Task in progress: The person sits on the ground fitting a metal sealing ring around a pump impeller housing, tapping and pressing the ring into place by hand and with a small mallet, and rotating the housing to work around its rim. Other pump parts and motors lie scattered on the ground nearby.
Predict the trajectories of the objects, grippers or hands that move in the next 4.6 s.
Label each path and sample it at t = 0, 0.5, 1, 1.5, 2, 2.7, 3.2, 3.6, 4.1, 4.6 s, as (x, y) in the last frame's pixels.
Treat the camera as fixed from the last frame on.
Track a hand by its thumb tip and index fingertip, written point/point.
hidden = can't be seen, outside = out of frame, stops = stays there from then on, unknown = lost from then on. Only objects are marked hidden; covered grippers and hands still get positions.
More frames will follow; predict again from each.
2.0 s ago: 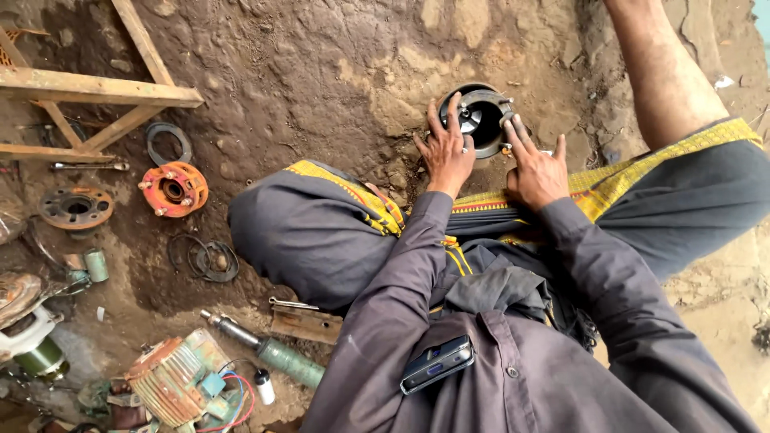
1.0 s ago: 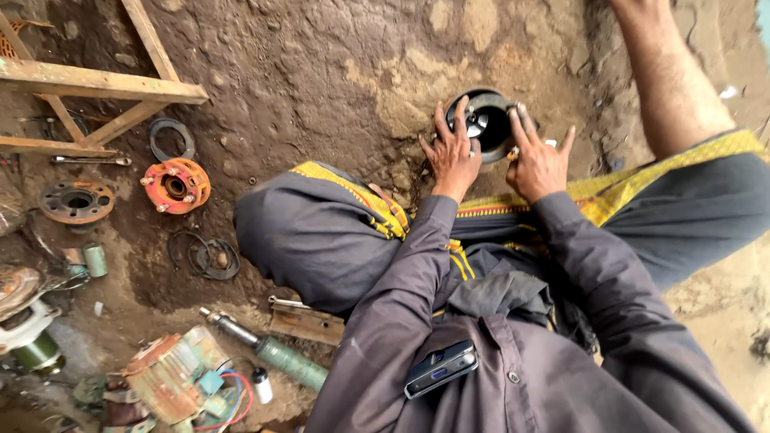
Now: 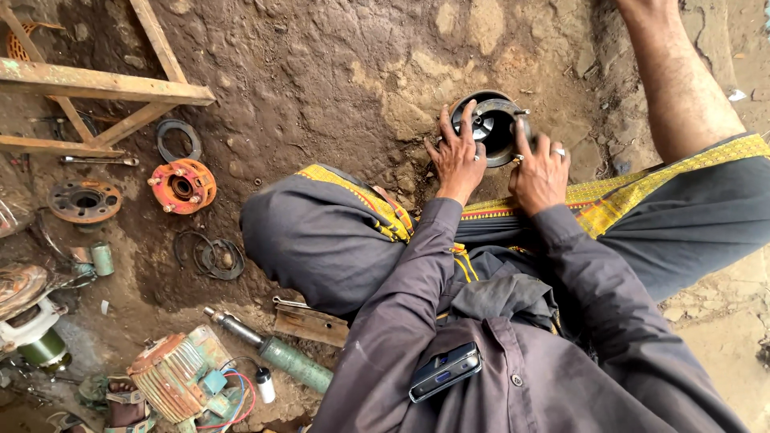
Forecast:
right hand: (522, 167)/(522, 119) (525, 159)/(523, 115) (528, 172)/(519, 119) (526, 173)/(523, 118) (521, 172)/(523, 116) (523, 176)/(521, 118) (523, 178)/(520, 119) (532, 170)/(513, 123) (544, 156)/(519, 116) (546, 167)/(522, 124)

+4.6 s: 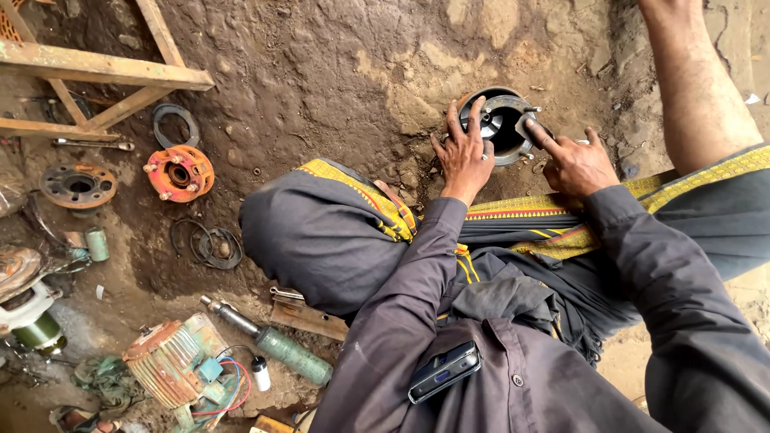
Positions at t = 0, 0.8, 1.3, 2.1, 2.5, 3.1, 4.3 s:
small grey piece of sandpaper: (527, 126) (522, 122) (514, 116) (529, 122) (533, 124) (537, 122) (529, 148)
right hand: (553, 166)/(531, 122) (539, 163)/(523, 110) (533, 159)/(520, 106) (542, 164)/(525, 112) (543, 166)/(527, 114) (539, 170)/(531, 113) (510, 201)/(532, 144)

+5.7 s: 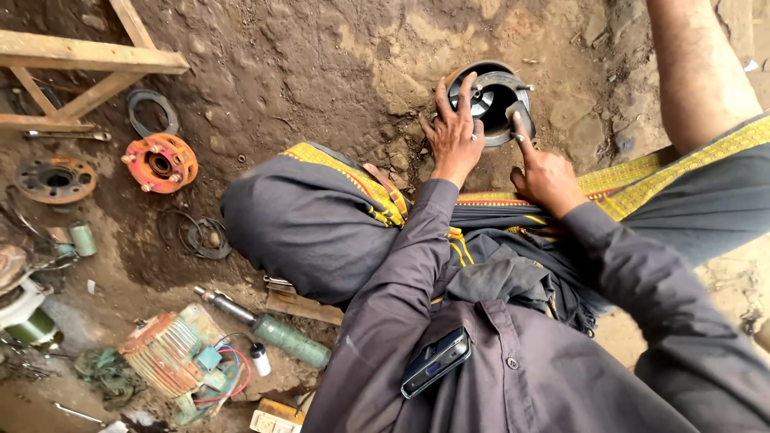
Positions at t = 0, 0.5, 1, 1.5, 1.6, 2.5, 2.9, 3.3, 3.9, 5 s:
small grey piece of sandpaper: (521, 119) (523, 104) (556, 110) (547, 119) (550, 116) (543, 126) (527, 132) (525, 120) (523, 117) (506, 104)
left hand: (477, 123)/(472, 74) (475, 118)/(469, 72) (471, 115)/(468, 67) (473, 82)/(463, 48) (470, 75)/(463, 51) (498, 73)/(479, 30) (491, 83)/(477, 45) (487, 76)/(486, 47) (485, 75)/(488, 50) (484, 78)/(488, 54)
right hand: (517, 166)/(518, 109) (498, 161)/(531, 102) (539, 126)/(562, 93) (551, 124)/(572, 97) (550, 120)/(561, 100) (541, 126)/(548, 112) (525, 125)/(528, 124) (516, 117)/(535, 113) (523, 145)/(521, 116) (542, 152)/(511, 114)

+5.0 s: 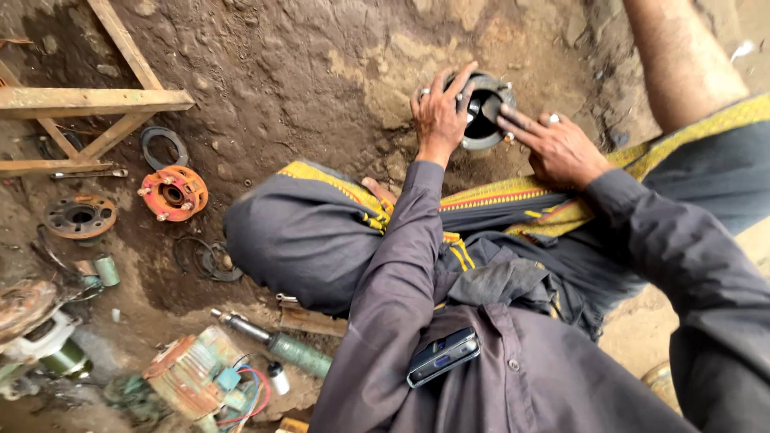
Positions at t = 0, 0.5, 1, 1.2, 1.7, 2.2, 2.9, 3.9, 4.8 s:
small grey piece of sandpaper: (494, 109) (507, 117) (510, 114) (511, 103) (520, 118) (519, 113) (523, 123) (517, 117) hidden
right hand: (535, 152)/(500, 119) (535, 160)/(505, 124) (510, 173)/(510, 116) (511, 172)/(510, 116) (517, 128)/(520, 120) (513, 121)/(526, 110) (513, 122)/(522, 118) (511, 126)/(511, 110) (511, 130)/(508, 119)

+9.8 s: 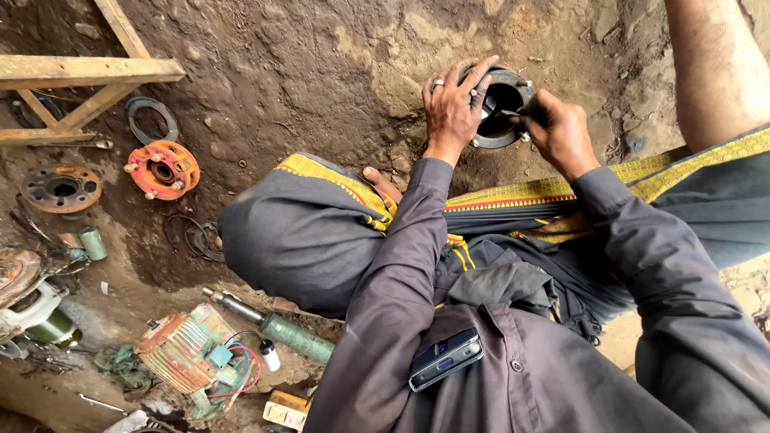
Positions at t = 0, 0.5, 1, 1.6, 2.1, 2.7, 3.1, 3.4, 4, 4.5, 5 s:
black metal pump impeller housing: (494, 107) (495, 106) (496, 106) (491, 107) (477, 105) (477, 105) (489, 104) (497, 103) stops
small grey piece of sandpaper: (520, 113) (536, 111) (519, 118) (531, 119) (520, 122) (521, 118) (530, 115) (535, 109) (548, 112) (538, 113) (541, 110)
left hand: (491, 81)/(494, 55) (492, 79)/(495, 54) (493, 79)/(497, 54) (486, 79)/(490, 57) (467, 75)/(471, 57) (468, 76)/(471, 57) (480, 76)/(485, 58) (488, 76)/(493, 55) stops
right hand: (518, 119)/(533, 116) (520, 117)/(534, 115) (521, 123)/(520, 112) (523, 121)/(533, 118) (509, 126)/(517, 127) (510, 114)/(521, 117) (522, 110)/(535, 114) (526, 102)/(542, 105) (534, 108)/(550, 107) (532, 118)/(545, 121) (535, 106)/(547, 102)

